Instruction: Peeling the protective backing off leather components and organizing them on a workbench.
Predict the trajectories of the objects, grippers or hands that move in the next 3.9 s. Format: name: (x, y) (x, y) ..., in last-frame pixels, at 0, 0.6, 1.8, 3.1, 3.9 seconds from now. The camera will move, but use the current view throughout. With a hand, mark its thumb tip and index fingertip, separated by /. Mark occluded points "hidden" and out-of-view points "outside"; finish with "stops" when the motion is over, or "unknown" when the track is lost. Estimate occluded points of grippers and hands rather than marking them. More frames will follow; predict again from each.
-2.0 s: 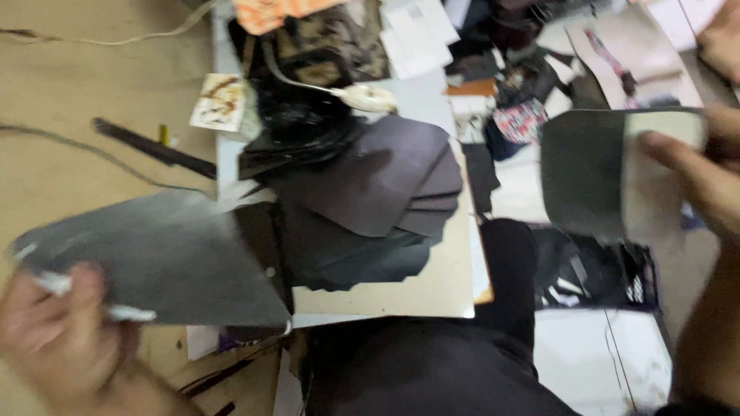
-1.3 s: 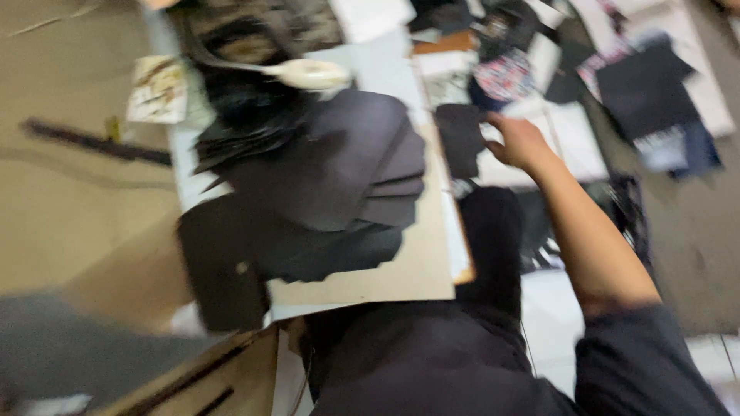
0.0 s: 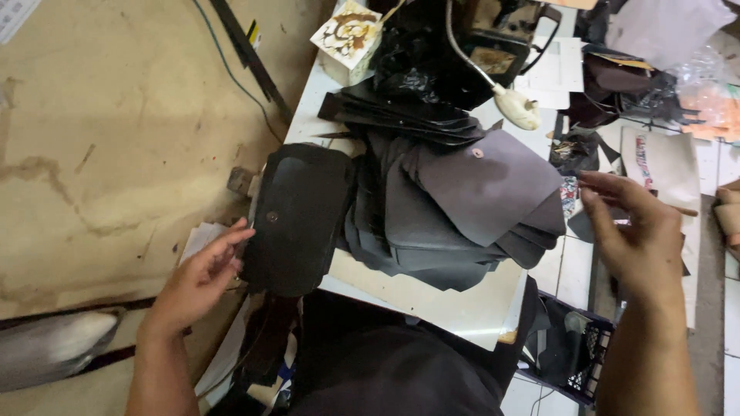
dark leather flap with metal snap: (488, 185) (488, 185) (493, 184) (507, 180) (481, 156)
left hand: (237, 263)/(252, 233) (306, 274)/(294, 210) (464, 243)/(491, 204) (470, 258)/(501, 247) (486, 238)/(484, 217)
right hand: (587, 194)/(581, 178) (480, 254)/(484, 204) (522, 216)/(521, 194) (515, 207)/(516, 193) (507, 243)/(498, 227)

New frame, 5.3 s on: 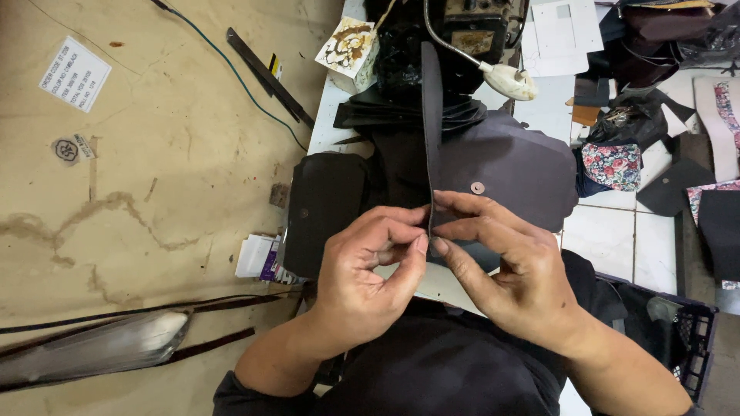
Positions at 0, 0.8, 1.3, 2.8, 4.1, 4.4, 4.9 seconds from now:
dark leather flap with metal snap: (431, 150) (435, 146) (432, 156) (418, 159) (444, 154) (455, 166) (447, 162)
left hand: (426, 244)/(424, 245) (429, 249)/(434, 240) (437, 251)/(434, 247) (424, 247)/(423, 248) (453, 252)/(442, 261) (468, 249)/(462, 264) (480, 249)/(461, 261)
right hand: (438, 248)/(437, 239) (447, 249)/(448, 240) (454, 249)/(453, 246) (470, 233)/(473, 238) (459, 251)/(461, 248) (484, 244)/(480, 243) (483, 248)/(480, 243)

